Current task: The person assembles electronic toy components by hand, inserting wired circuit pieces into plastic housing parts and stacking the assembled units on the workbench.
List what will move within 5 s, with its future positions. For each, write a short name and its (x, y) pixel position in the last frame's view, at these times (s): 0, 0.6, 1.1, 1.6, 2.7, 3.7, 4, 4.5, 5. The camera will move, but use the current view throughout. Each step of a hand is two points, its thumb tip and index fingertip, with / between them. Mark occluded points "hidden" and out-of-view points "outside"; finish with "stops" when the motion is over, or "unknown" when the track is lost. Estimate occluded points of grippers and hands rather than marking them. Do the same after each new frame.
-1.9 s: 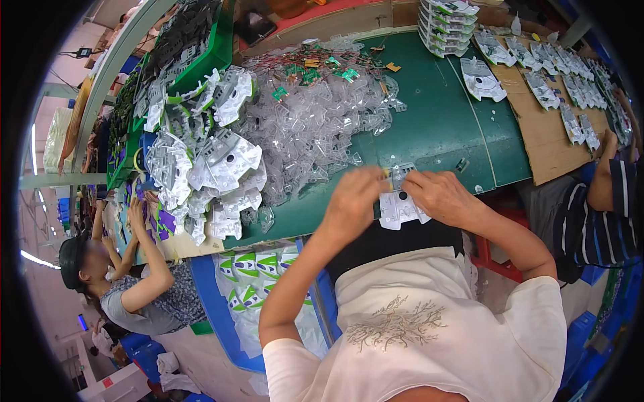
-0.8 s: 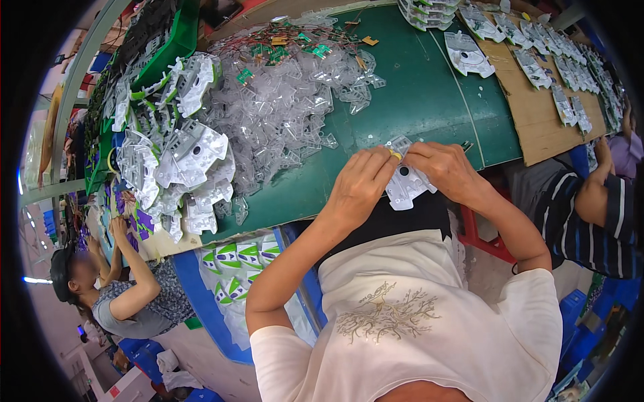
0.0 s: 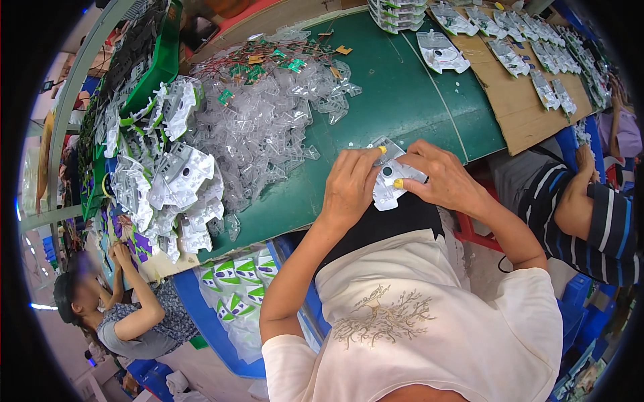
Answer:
white and grey plastic housing: (389, 174) (390, 174) (395, 176) (442, 55) (445, 48) stops
small wired circuit board: (418, 170) (393, 191) (393, 192) (444, 61) (443, 55) stops
small wired circuit board: hidden hidden hidden hidden (333, 26) (401, 212) hidden hidden hidden
left hand: (377, 169)/(380, 150) (377, 170)/(392, 131) (377, 169)/(392, 133) (431, 320)/(453, 290) (228, 190)/(243, 177) (353, 171)/(353, 157) (363, 175)/(356, 159) (348, 169)/(341, 153) (332, 160)/(328, 144)
right hand: (407, 183)/(403, 163) (403, 194)/(399, 183) (426, 178)/(427, 163) (471, 67)/(473, 59) (335, 24)/(336, 23) (412, 136)/(409, 174) (388, 173)/(381, 165) (365, 179)/(366, 169) (358, 164)/(357, 161)

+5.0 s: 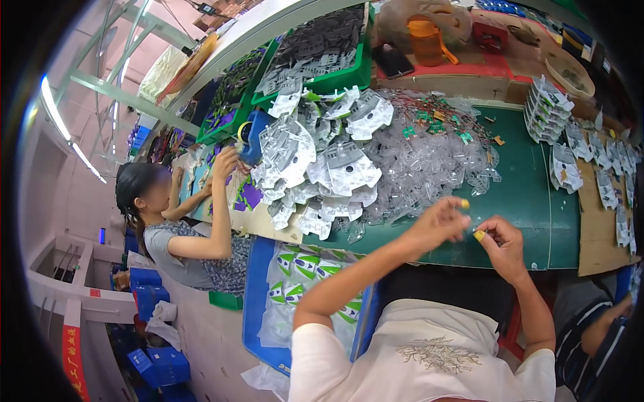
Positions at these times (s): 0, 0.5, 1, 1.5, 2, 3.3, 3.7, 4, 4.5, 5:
white and grey plastic housing: hidden hidden (453, 243) (459, 249) (479, 251) stops
small wired circuit board: hidden hidden (489, 244) (510, 244) hidden hidden hidden hidden hidden (469, 264)
left hand: (467, 223)/(466, 209) (326, 95)/(327, 95) (444, 267)/(450, 258) (452, 278)/(454, 261) (454, 230)/(463, 218) (468, 245)/(472, 237) (466, 247)/(468, 239) (468, 245)/(471, 237) (467, 246)/(491, 224) (468, 247)/(490, 220)
right hand: (480, 235)/(481, 232) (474, 244)/(475, 244) (494, 249)/(494, 245) (470, 259)/(469, 252) (492, 256)/(485, 248) (486, 241)/(487, 239) (486, 241)/(485, 238) (488, 239)/(489, 238) (495, 256)/(497, 246) (482, 275)/(480, 264)

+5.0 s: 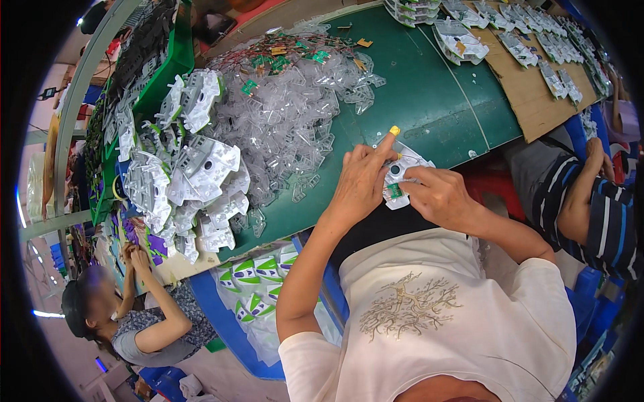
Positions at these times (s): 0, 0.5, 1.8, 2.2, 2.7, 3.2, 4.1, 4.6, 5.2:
white and grey plastic housing: (401, 174) (418, 129) (462, 34) stops
small wired circuit board: (394, 190) (420, 147) hidden hidden hidden hidden hidden hidden hidden
small wired circuit board: (344, 27) (344, 27) (336, 4) (366, 143) (393, 174) (386, 175) (385, 181) hidden hidden
left hand: (384, 172)/(392, 133) (373, 173)/(370, 157) (371, 189)/(368, 181) (332, 175)/(330, 154) (329, 169)/(327, 154) (325, 171)/(323, 159) (330, 171)/(334, 162) (331, 173)/(326, 164) (330, 176)/(330, 161)
right hand: (416, 193)/(407, 185) (458, 130)/(460, 123) (340, 6)/(336, 2) (374, 143)/(366, 141) (405, 170)/(398, 170) (396, 174)/(390, 172) (393, 179)/(390, 177) (354, 179)/(345, 167) (344, 178)/(336, 175)

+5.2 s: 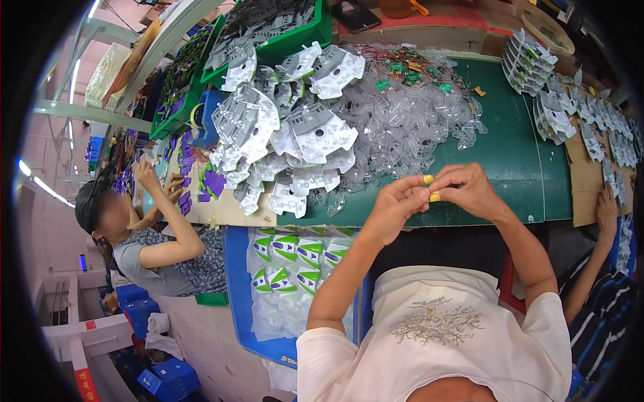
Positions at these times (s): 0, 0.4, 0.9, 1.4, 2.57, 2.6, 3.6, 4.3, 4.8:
white and grey plastic housing: hidden hidden (429, 207) (426, 215) (450, 210) (451, 210) (455, 209) (560, 130) (564, 102)
small wired circuit board: hidden hidden hidden (485, 196) (497, 200) (498, 200) (438, 223) (539, 141) hidden
left hand: (424, 189)/(425, 177) (356, 89)/(348, 68) (427, 234)/(432, 220) (414, 220)/(411, 206) (428, 212)/(437, 197) (429, 212)/(437, 197) (435, 209)/(450, 177) (423, 195)/(422, 174) (427, 197)/(426, 181)
right hand: (434, 195)/(428, 190) (450, 173)/(450, 171) (471, 198)/(472, 194) (442, 216)/(437, 209) (456, 208)/(454, 203) (456, 207)/(454, 202) (458, 232)/(453, 226) (566, 152)/(567, 143) (556, 111)/(558, 106)

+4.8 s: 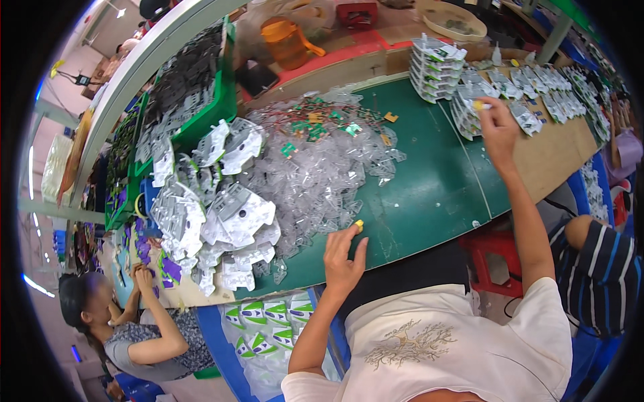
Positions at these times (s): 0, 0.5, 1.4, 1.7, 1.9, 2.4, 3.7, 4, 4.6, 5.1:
white and grey plastic housing: (163, 162) (163, 162) (163, 162) (163, 162) (163, 162) (165, 157) (377, 258) (393, 251) stops
small wired circuit board: hidden (381, 81) hidden hidden hidden hidden (432, 232) (446, 223) hidden hidden
clear plastic insert: hidden hidden hidden hidden hidden hidden hidden (349, 233) (366, 241) (387, 234)
left hand: (363, 240)/(357, 227) (366, 238)/(360, 226) (361, 234)/(355, 222) (368, 233)/(358, 221) (363, 233)/(358, 219) (190, 159)/(167, 148) (355, 228)/(350, 221) (347, 244)/(349, 231) (362, 261)/(362, 248) (385, 252)/(387, 239)
right hand: (476, 107)/(477, 100) (374, 79)/(377, 82) (380, 232)/(376, 224) (379, 231)/(373, 226) (371, 229)/(365, 225) (365, 206)/(364, 204) (395, 257)/(390, 253) (410, 250)/(398, 242) (411, 246)/(398, 241) (405, 242)/(402, 238)

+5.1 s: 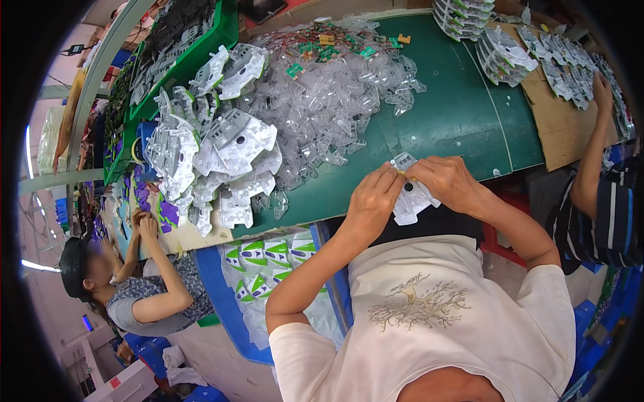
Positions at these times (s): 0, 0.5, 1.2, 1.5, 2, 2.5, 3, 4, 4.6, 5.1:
white and grey plastic housing: (411, 189) (414, 190) (419, 190) (412, 191) (512, 46) stops
small wired circuit board: hidden hidden hidden (413, 203) (509, 47) (508, 42) stops
small wired circuit board: (404, 39) (404, 39) (404, 39) (404, 39) (404, 39) (404, 39) (400, 42) (425, 132) (428, 173) hidden
left hand: (396, 190)/(400, 176) (399, 187)/(401, 160) (399, 187)/(405, 151) (390, 190)/(397, 162) (375, 194)/(377, 184) (377, 195)/(377, 187) (380, 195)/(380, 189) (361, 180)/(358, 169) (371, 183)/(369, 171) (375, 175)/(367, 163)
right hand: (419, 180)/(416, 176) (428, 199)/(427, 181) (432, 209)/(425, 199) (438, 192)/(441, 181) (536, 60)/(537, 55) (462, 88)/(463, 76) (409, 57)/(404, 51) (423, 134)/(411, 128) (430, 175)/(418, 169) (390, 177)/(388, 170)

